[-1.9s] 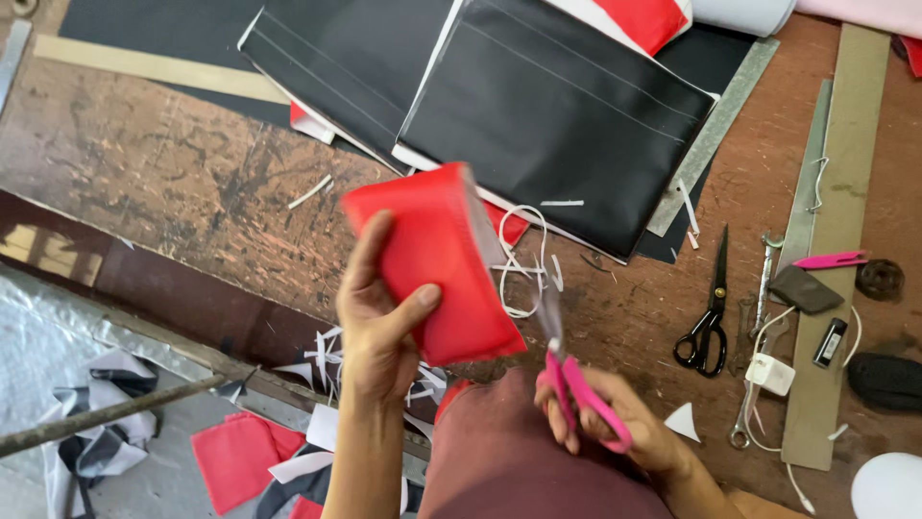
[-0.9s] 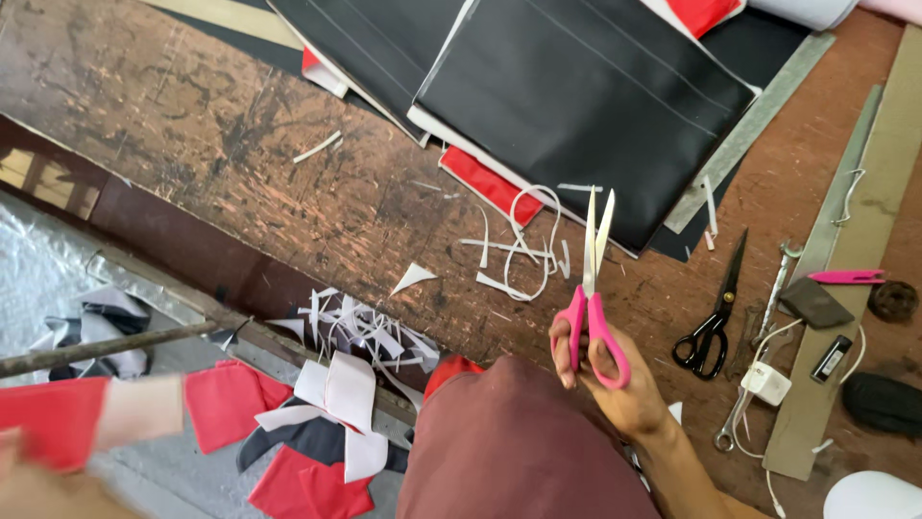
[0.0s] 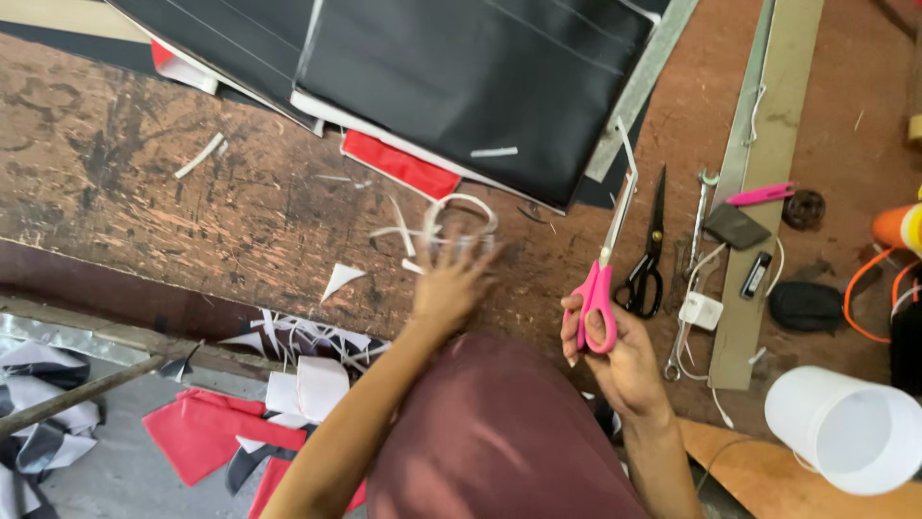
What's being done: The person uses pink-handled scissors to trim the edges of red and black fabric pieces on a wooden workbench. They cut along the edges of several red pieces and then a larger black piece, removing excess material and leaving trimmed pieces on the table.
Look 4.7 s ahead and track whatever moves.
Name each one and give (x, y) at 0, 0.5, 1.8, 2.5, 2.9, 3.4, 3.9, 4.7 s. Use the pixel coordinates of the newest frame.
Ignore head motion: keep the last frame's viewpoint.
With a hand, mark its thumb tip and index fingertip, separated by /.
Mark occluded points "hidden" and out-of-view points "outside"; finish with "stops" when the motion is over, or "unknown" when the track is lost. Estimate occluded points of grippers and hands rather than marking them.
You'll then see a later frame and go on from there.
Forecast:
pink-handled scissors: (602, 267) (593, 261) (563, 350) (533, 330) (527, 331) (523, 324) (522, 307) (516, 290)
large black fabric panel with chalk lines: (468, 79) (468, 79) (413, 265) (445, 259) (449, 257) (447, 252) (458, 250) (434, 265)
bunch of thin white trimmings: (444, 231) (239, 411) hidden hidden hidden hidden hidden hidden
left hand: (495, 283)/(499, 244) (303, 353)/(285, 324) (457, 330)/(475, 289) (475, 312)/(495, 286) (474, 312)/(494, 288) (474, 316)/(496, 291) (480, 331)/(499, 309) (469, 358)/(495, 331)
right hand: (597, 315)/(570, 308) (604, 304)/(574, 302) (574, 381)/(558, 388) (553, 355)/(529, 365) (541, 355)/(523, 367) (535, 350)/(519, 361) (533, 336)/(516, 346) (526, 316)/(527, 334)

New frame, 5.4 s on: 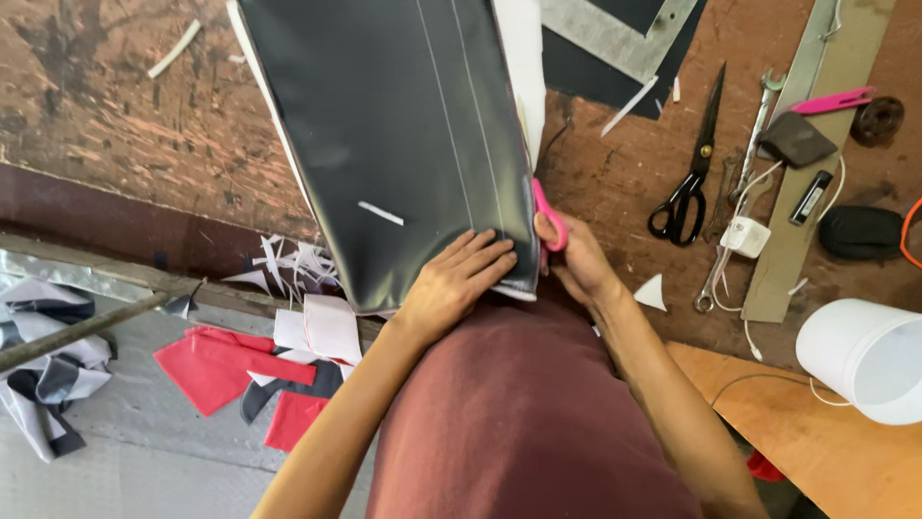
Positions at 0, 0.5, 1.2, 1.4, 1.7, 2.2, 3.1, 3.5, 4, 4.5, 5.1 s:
pink-handled scissors: (534, 182) (526, 168) (530, 108) (527, 114) (530, 102) (542, 78) (650, 132) (624, 220) (598, 256) (599, 260) (594, 240)
large black fabric panel with chalk lines: (392, 144) (389, 147) (402, 135) (402, 137) (407, 142) (419, 154) (485, 156) (380, 154) (378, 147) (377, 149) (387, 146)
left hand: (484, 282)/(508, 254) (471, 298)/(495, 272) (448, 304)/(481, 285) (441, 305)/(470, 286) (441, 319)/(469, 302) (435, 328)/(466, 313) (335, 351)/(366, 325) (252, 317)/(287, 276) (518, 254)/(532, 199) (513, 221)/(540, 179) (513, 226)/(544, 189)
right hand: (544, 213)/(527, 223) (531, 200)/(524, 221) (536, 142)/(523, 160) (529, 146)/(520, 169) (533, 130)/(518, 154) (539, 105)/(522, 128) (621, 169)/(603, 176) (624, 252)/(600, 259) (614, 286)/(591, 298) (618, 286)/(592, 298) (620, 272)/(591, 289)

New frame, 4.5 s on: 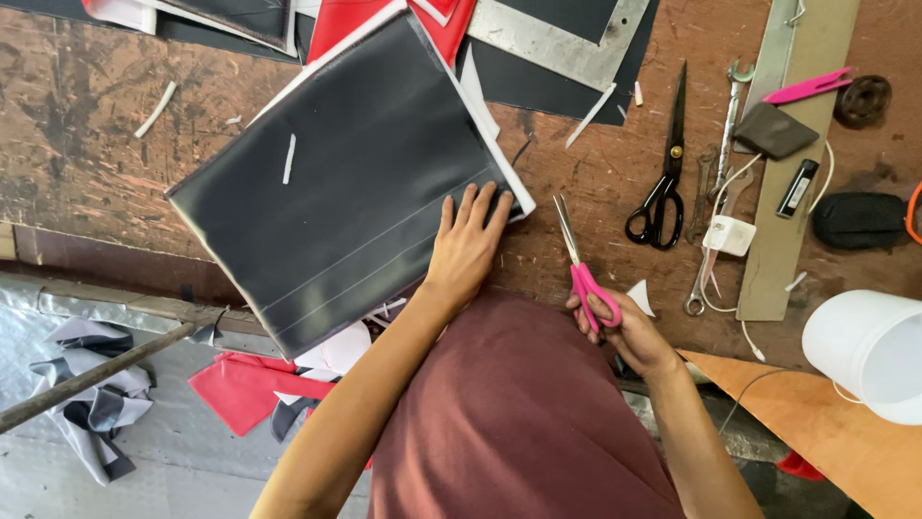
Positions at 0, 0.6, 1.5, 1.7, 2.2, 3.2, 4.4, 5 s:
pink-handled scissors: (576, 267) (564, 250) (554, 248) (551, 246) (552, 251) (541, 198) (539, 158) (502, 171)
large black fabric panel with chalk lines: (346, 180) (352, 178) (355, 187) (352, 187) (352, 188) (368, 186) (383, 182) (371, 195)
left hand: (486, 236)/(507, 193) (485, 241)/(509, 204) (482, 249)/(514, 206) (485, 248)/(515, 206) (493, 247)/(517, 209) (491, 271)/(519, 240) (498, 287)/(524, 260) (386, 75)/(341, 0)
right hand: (596, 292)/(573, 305) (590, 281)/(566, 299) (576, 276)/(555, 295) (571, 274)/(553, 295) (562, 282)/(552, 297) (554, 226)/(550, 248) (543, 182)/(540, 206) (511, 217)/(513, 214)

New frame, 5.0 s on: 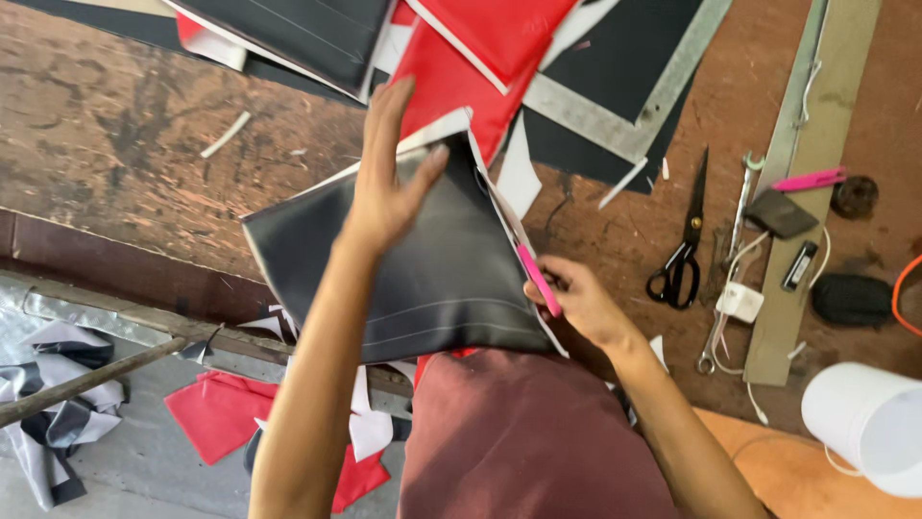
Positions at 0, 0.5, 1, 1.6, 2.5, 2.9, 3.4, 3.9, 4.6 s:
pink-handled scissors: (521, 248) (547, 245) (542, 253) (544, 241) (606, 184) (626, 207) (623, 219) (549, 264) (419, 331)
large black fabric panel with chalk lines: (411, 259) (415, 257) (391, 265) (397, 274) (392, 239) (418, 237) (274, 168) (230, 193) (6, 278)
long white trimmed strip: hidden hidden hidden hidden (551, 73) (551, 73) (551, 73) (551, 73) (308, 415)
pointed white fabric offcut: (519, 176) (519, 176) (519, 176) (519, 176) (519, 176) (519, 176) (519, 176) (519, 176) (366, 224)
left hand: (440, 161)/(414, 99) (472, 161)/(468, 81) (459, 156)/(440, 75) (482, 183)/(478, 97) (427, 174)/(396, 120) (320, 303)/(289, 301) (145, 152)/(99, 94) (375, 235)/(363, 182) outside
right hand: (527, 289)/(527, 287) (543, 294)/(535, 270) (538, 306)/(532, 276) (542, 292)/(534, 269) (597, 225)/(571, 227) (617, 240)/(594, 244) (614, 257)/(593, 262) (551, 302)/(541, 306) (431, 338)/(436, 324)

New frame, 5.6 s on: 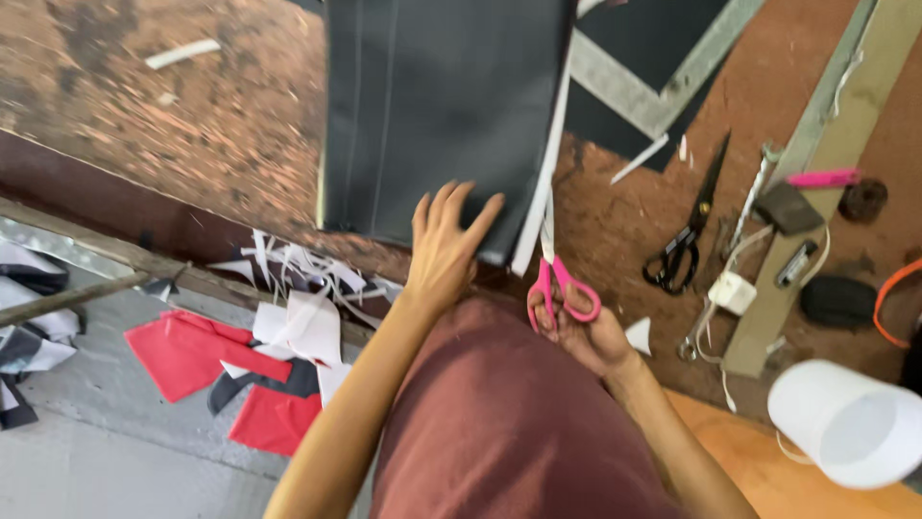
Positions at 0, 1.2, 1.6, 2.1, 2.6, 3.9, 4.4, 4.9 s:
pink-handled scissors: (549, 259) (569, 276) (566, 275) (563, 263) (560, 243) (581, 177) (568, 161) (572, 158)
large black fabric panel with chalk lines: (444, 115) (472, 146) (466, 144) (467, 145) (473, 134) (485, 113) (475, 116) (467, 132)
left hand: (463, 243)/(494, 194) (552, 244)/(565, 235) (551, 248)/(560, 243) (545, 264)/(556, 256) (537, 276)/(547, 270) (501, 318)/(505, 312) (465, 322)/(472, 312) (455, 331)/(462, 324)
right hand: (573, 280)/(538, 297) (578, 304)/(554, 320) (569, 304)/(550, 319) (562, 292)/(546, 305) (559, 271)/(541, 284) (580, 206)/(551, 223) (567, 192)/(545, 205) (564, 184)/(541, 203)

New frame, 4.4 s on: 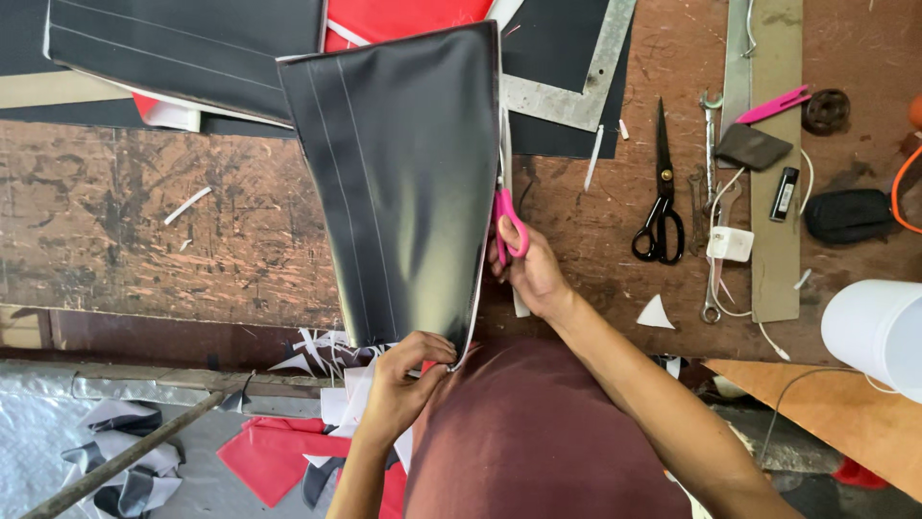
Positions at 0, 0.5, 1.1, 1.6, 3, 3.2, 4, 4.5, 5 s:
pink-handled scissors: (503, 192) (505, 189) (501, 183) (514, 158) (563, 129) (573, 176) (521, 299) (500, 282) (489, 276)
large black fabric panel with chalk lines: (401, 187) (401, 201) (397, 215) (407, 215) (396, 231) (341, 256) (312, 251) (317, 251) (310, 255)
left hand: (449, 371)/(450, 361) (443, 381)/(446, 374) (423, 400)/(424, 391) (413, 409)/(414, 400) (354, 424)/(354, 413) (245, 426)/(232, 399) (454, 257)/(450, 236) (468, 264)/(464, 243) (465, 278)/(464, 256)
right hand: (510, 220)/(498, 236) (505, 214)/(494, 236) (501, 208)/(481, 225) (517, 184)/(490, 191) (555, 160)/(540, 177) (579, 209)/(561, 224) (555, 319)/(527, 336) (532, 303)/(506, 330) (517, 304)/(500, 322)

